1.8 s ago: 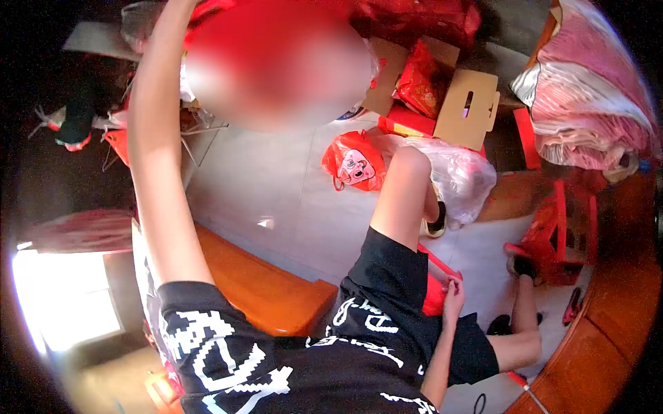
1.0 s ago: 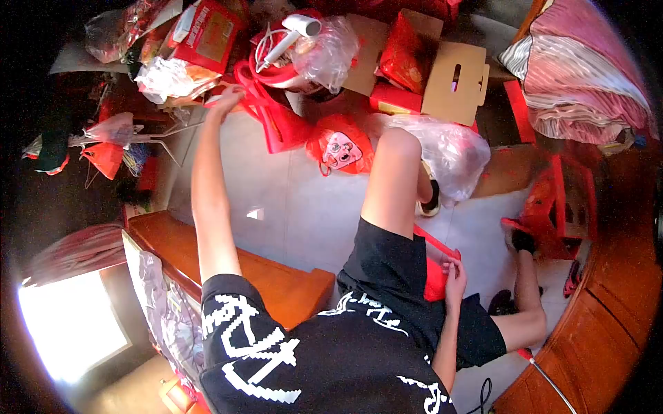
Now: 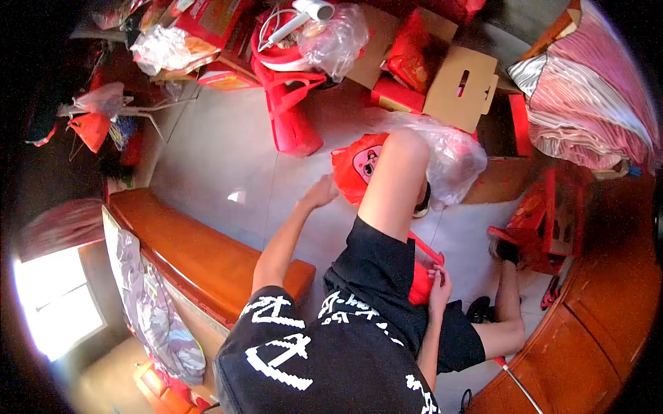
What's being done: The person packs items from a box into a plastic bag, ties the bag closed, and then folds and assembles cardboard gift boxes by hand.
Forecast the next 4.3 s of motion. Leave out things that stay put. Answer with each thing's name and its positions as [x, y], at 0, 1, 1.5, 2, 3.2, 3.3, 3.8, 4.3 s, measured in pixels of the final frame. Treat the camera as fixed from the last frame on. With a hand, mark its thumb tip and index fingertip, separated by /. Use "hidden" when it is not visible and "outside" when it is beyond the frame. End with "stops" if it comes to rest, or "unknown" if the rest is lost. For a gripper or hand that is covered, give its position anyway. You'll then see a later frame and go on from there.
red fabric tote bag: [292, 116] [273, 112] [270, 85] stops
translucent white plastic bag: [452, 160] [452, 160] [452, 160] [452, 160] [487, 215] [492, 219] [491, 270] [495, 267]
left hand: [335, 189]/[334, 169] [281, 131]/[277, 130] [337, 124]/[338, 114] [438, 156]/[453, 144] [499, 256]/[498, 239] [487, 248]/[488, 221] [488, 278]/[497, 251] [492, 262]/[498, 237]
right hand: [439, 270]/[435, 266] [436, 270]/[432, 268] [435, 270]/[433, 268] [439, 266]/[441, 264] [507, 255]/[513, 241] [509, 263]/[515, 253] [521, 301]/[512, 273] [481, 306]/[485, 278]

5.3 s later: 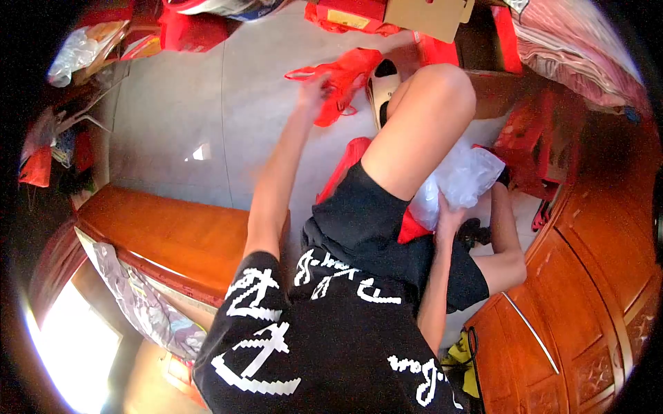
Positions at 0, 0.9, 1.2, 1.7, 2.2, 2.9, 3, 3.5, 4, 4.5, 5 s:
translucent white plastic bag: [459, 178] [474, 200] [361, 203] [454, 218] [542, 290] [425, 121] [430, 109] [495, 188] [426, 226] [372, 199] [468, 199]
red plastic bag with cartoon face: [344, 81] [460, 165] [404, 116] [502, 226] [594, 270] [549, 213] [547, 220] [537, 224] [579, 229] [531, 216] [543, 213]
left hand: [325, 73]/[327, 73] [348, 151]/[348, 146] [314, 113]/[290, 67] [424, 88]/[444, 60] [507, 159]/[506, 150] [469, 175]/[480, 143] [464, 210]/[480, 186] [448, 298]/[475, 282] [483, 223]/[490, 200] [432, 235]/[433, 223] [432, 258]/[462, 243]
right hand: [441, 193]/[457, 185] [499, 222]/[489, 200] [412, 221]/[414, 185] [493, 240]/[509, 226] [546, 303]/[549, 293] [429, 189]/[463, 167] [421, 181]/[452, 159] [502, 215]/[515, 207] [496, 271]/[507, 248] [432, 221]/[436, 195] [499, 194]/[496, 180]

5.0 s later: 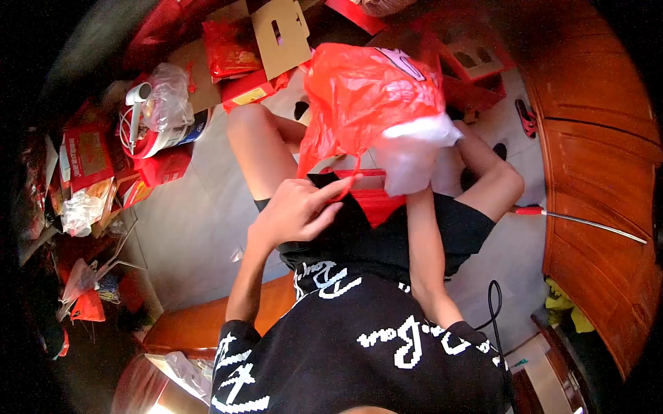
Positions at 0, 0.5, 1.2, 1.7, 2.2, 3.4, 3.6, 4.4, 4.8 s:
translucent white plastic bag: [414, 153] [384, 156] [359, 148] [356, 145] [360, 143] hidden hidden hidden hidden
red plastic bag with cartoon face: [368, 98] [375, 146] [365, 147] [360, 145] [362, 141] [341, 161] [342, 161] [335, 134] [335, 134]
red gift box with windowed lid: [471, 72] [471, 72] [463, 63] [457, 59] [457, 61] [448, 64] stops
red and gold snack packet: [232, 50] [232, 50] [232, 50] [232, 50] [232, 50] [230, 49] [235, 39] [428, 119] [504, 67]
left hand: [335, 208]/[351, 181] [343, 196]/[339, 139] [333, 131]/[340, 128] [333, 130]/[340, 134] [342, 133]/[348, 134] [217, 62]/[207, 69] [228, 41]/[225, 43] [385, 174]/[384, 163] [272, 102]/[277, 97]
right hand: [404, 124]/[395, 118] [383, 156]/[387, 153] [452, 84]/[462, 71] [454, 86]/[468, 64] [444, 89]/[450, 76] [365, 181]/[365, 173] [368, 174]/[369, 167] [424, 141]/[426, 133] [489, 77]/[492, 77]

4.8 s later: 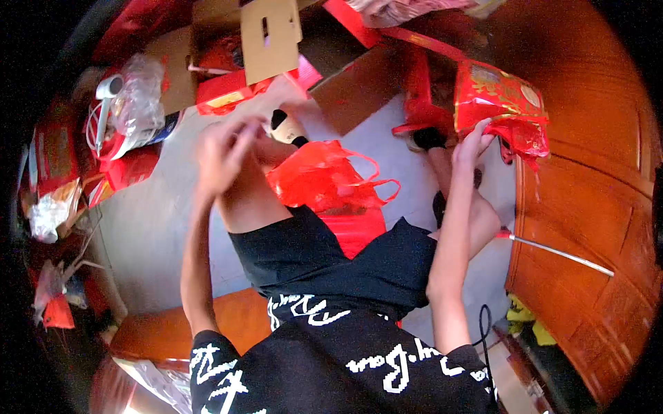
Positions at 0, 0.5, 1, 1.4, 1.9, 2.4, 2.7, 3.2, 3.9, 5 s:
red and gold snack packet: [501, 107] [455, 72] stops
red cardboard box with brown handle flaps: [220, 62] [217, 65] [226, 90] [226, 130] [221, 107] stops
small filled orange-red plastic bag: [221, 56] [221, 56] [221, 56] [221, 56] [244, 143] [252, 150] [242, 137] [248, 138] [208, 121] [213, 69]
left hand: [256, 130]/[262, 124] [225, 104]/[217, 80] [242, 132]/[244, 129] [260, 175]/[266, 161] [246, 141]/[232, 140] [263, 162]/[254, 144] [232, 134]/[216, 137] [265, 153]/[245, 150] [203, 135]/[191, 127] [443, 114]/[452, 110]
right hand: [487, 120]/[488, 117] [391, 166]/[387, 168] [362, 194]/[360, 186] [356, 216]/[360, 214] [352, 211]/[357, 212] [355, 214]/[355, 204] [356, 214]/[354, 204] [357, 215]/[356, 205] [353, 211]/[351, 203] [354, 199]/[355, 193]

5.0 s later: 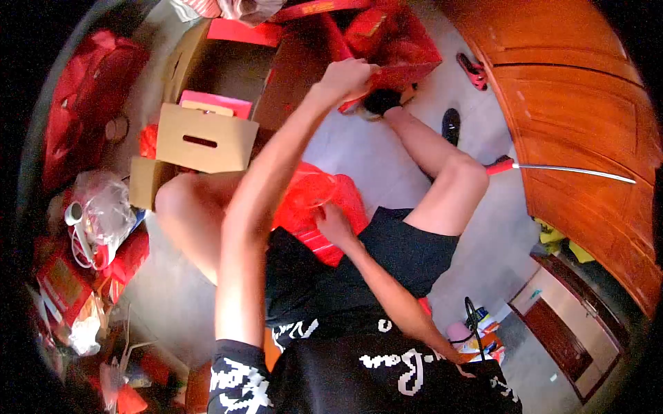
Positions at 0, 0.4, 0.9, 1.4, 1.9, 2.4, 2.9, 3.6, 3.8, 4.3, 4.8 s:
clear packet of dark snacks: [198, 179] [198, 179] [198, 179] [198, 179] [198, 179] [198, 179] [198, 179] [176, 188] [133, 194] hidden hidden
bunch of small red wrapped snacks: [174, 182] [174, 182] [174, 182] [185, 172] [191, 184] [186, 190] [179, 179] [206, 202] hidden hidden hidden
left hand: [368, 80]/[378, 68] [143, 139]/[153, 133] [192, 181]/[177, 182] [196, 175]/[182, 168] [215, 185]/[195, 176] [199, 188]/[183, 185] [202, 185]/[183, 173] [185, 192]/[175, 196] [146, 198]/[139, 197] outside [173, 124]/[169, 111]
right hand: [316, 210]/[315, 203] [318, 214]/[318, 209] [329, 217]/[328, 210] [342, 224]/[345, 216] unknown

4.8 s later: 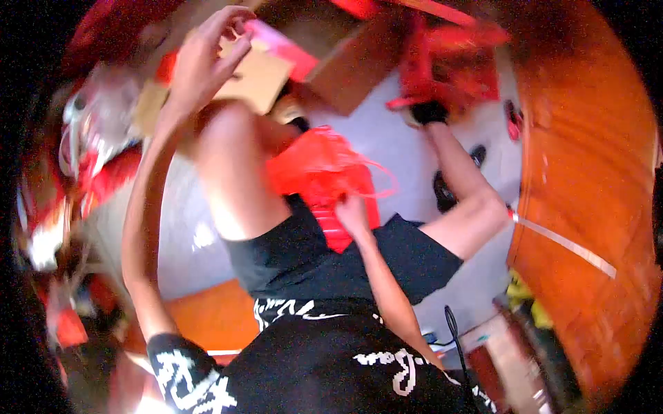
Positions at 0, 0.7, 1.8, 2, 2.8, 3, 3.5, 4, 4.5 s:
red cardboard box with brown handle flaps: [238, 88] [238, 88] [238, 88] [196, 127] [215, 133] [215, 130] [219, 149] [215, 117] [215, 117]
bunch of small red wrapped snacks: hidden [233, 137] [247, 114] [261, 123] [256, 133] [252, 137] [244, 147] [144, 146] [535, 63]
left hand: [252, 41]/[254, 25] [231, 142]/[225, 122] [253, 114]/[248, 108] [265, 125]/[261, 116] [262, 133]/[260, 127] [261, 139]/[259, 134] [255, 139]/[255, 135] [143, 144]/[146, 142] [514, 72]/[519, 62]
right hand: [338, 197]/[337, 189] [341, 206]/[351, 190] [351, 217]/[362, 203] [347, 212]/[357, 198] [343, 204]/[351, 192] [344, 205]/[351, 194] [348, 209]/[351, 200] [346, 193]/[344, 182] [345, 184]/[345, 177]

